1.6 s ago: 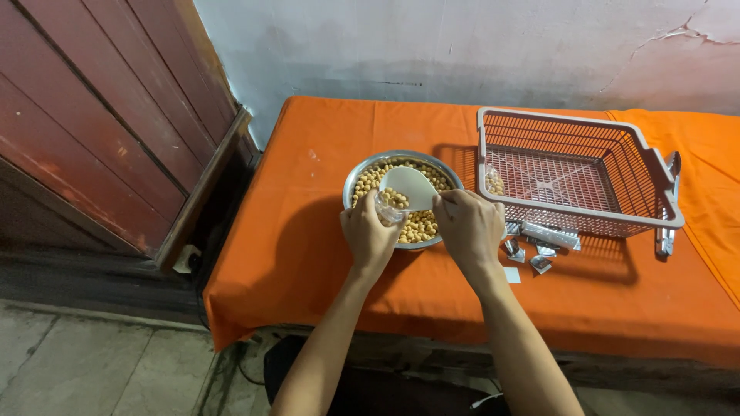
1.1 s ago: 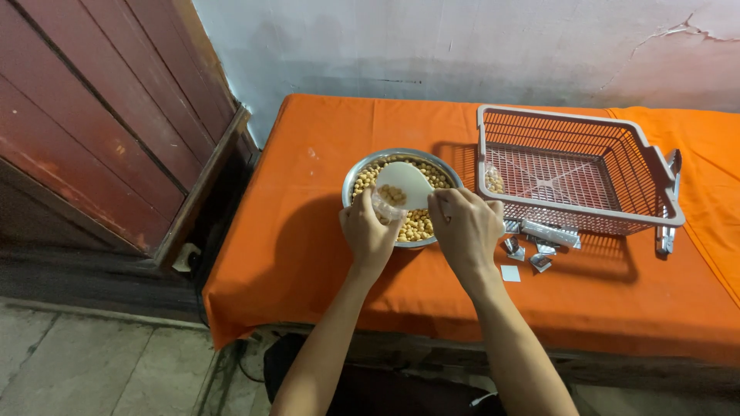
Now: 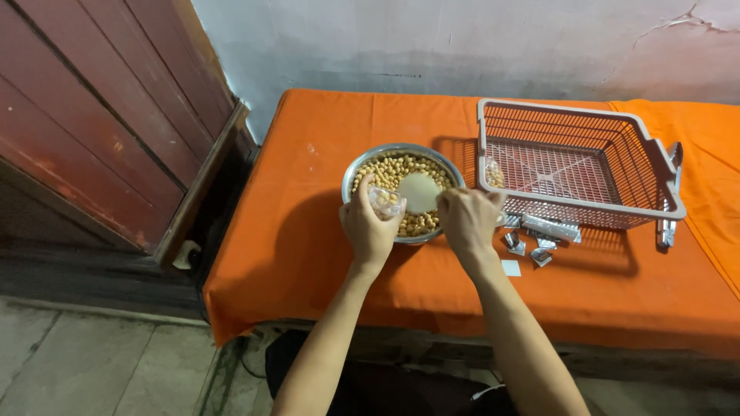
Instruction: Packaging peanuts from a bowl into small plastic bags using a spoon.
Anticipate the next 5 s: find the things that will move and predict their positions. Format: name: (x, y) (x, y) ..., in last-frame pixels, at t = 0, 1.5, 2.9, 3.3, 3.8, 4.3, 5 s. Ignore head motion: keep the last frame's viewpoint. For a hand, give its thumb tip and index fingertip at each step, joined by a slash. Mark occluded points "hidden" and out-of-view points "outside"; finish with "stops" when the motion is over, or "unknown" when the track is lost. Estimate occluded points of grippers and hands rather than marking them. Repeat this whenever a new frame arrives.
white plastic spoon: (424, 194) (419, 201) (418, 207) (425, 178) (405, 192) (404, 189) (417, 201)
right hand: (443, 196)/(444, 202) (435, 204)/(439, 204) (437, 207)/(437, 210) (445, 185)/(448, 186) (426, 198)/(423, 201) (426, 199)/(425, 201) (432, 203)/(435, 208)

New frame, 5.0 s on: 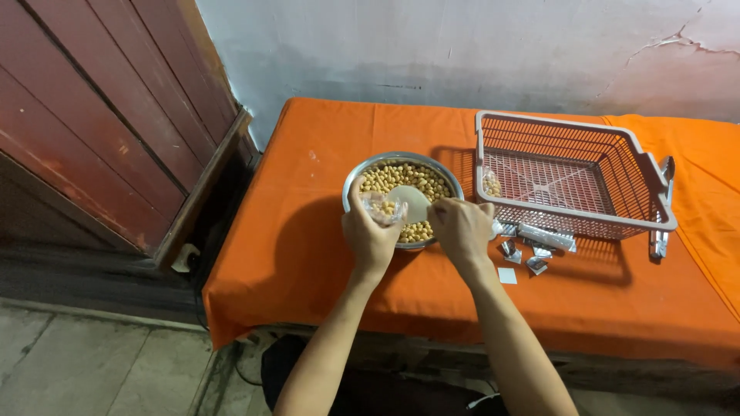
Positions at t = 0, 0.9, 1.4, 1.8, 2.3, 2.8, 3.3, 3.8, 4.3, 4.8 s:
white plastic spoon: (416, 206) (406, 192) (407, 191) (417, 211) (418, 190) (419, 195) (433, 187) (416, 212) stops
small clear plastic bag of peanuts: (385, 210) (389, 213) (387, 211) (389, 212) (395, 214) (396, 216) (395, 212) (397, 214) (396, 231) (396, 227)
left hand: (403, 208)/(362, 177) (409, 216)/(369, 177) (406, 215)/(363, 175) (407, 211)/(366, 176) (408, 216)/(371, 176) (413, 217)/(377, 174) (411, 215)/(376, 176) (407, 218)/(375, 173) (403, 218)/(389, 180) (385, 204)/(366, 170)
right hand: (431, 208)/(434, 213) (427, 200)/(428, 206) (434, 198)/(428, 204) (433, 215)/(439, 218) (435, 201)/(441, 200) (436, 202)/(438, 204) (452, 197)/(454, 198) (401, 227)/(405, 213) (418, 205)/(416, 198) (419, 206)/(415, 191)

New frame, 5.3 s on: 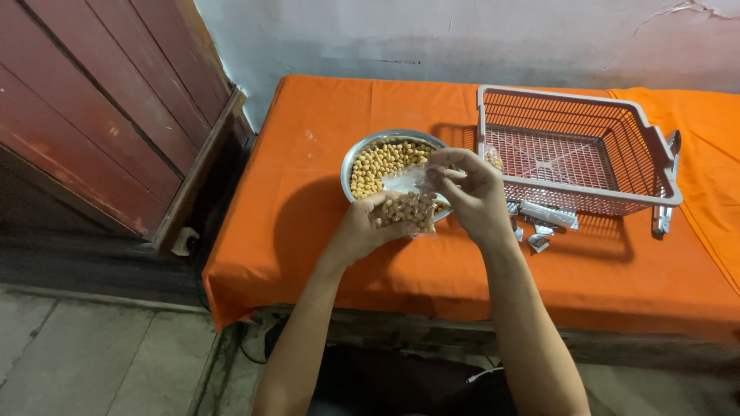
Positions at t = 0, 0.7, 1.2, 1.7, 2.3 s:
left hand: (418, 229)/(409, 196) (428, 223)/(413, 195) (435, 222)/(416, 210) stops
right hand: (430, 173)/(429, 156) (421, 226)/(422, 198) (423, 222)/(425, 200) (422, 222)/(425, 197) (428, 211)/(425, 199)

